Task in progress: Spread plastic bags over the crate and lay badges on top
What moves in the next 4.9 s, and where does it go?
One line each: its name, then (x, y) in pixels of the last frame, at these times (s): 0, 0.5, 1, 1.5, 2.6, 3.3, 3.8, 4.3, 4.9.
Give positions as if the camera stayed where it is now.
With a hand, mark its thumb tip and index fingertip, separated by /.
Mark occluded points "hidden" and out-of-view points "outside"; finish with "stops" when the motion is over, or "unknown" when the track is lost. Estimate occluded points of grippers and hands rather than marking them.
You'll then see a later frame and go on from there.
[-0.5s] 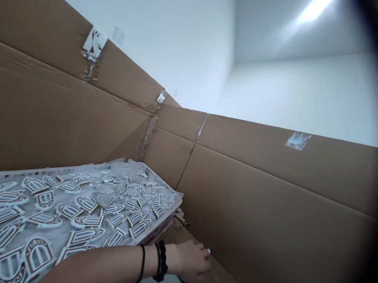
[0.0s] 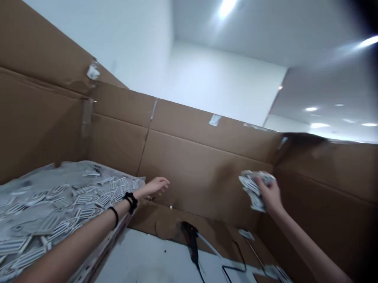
bunch of white arch-shaped badges: (255, 187) (122, 162) (75, 163) (86, 166) (101, 168) stops
left hand: (169, 184)/(169, 185) (87, 150)/(96, 153) (43, 149)/(41, 153) (62, 181)/(63, 178) (76, 163)/(71, 166) (91, 150)/(90, 158) (95, 155)/(90, 159) (79, 162)/(75, 164) (90, 161)/(90, 167)
right hand: (252, 168)/(255, 167) (124, 147)/(127, 150) (82, 149)/(73, 153) (90, 152)/(87, 154) (105, 155)/(104, 156) unknown

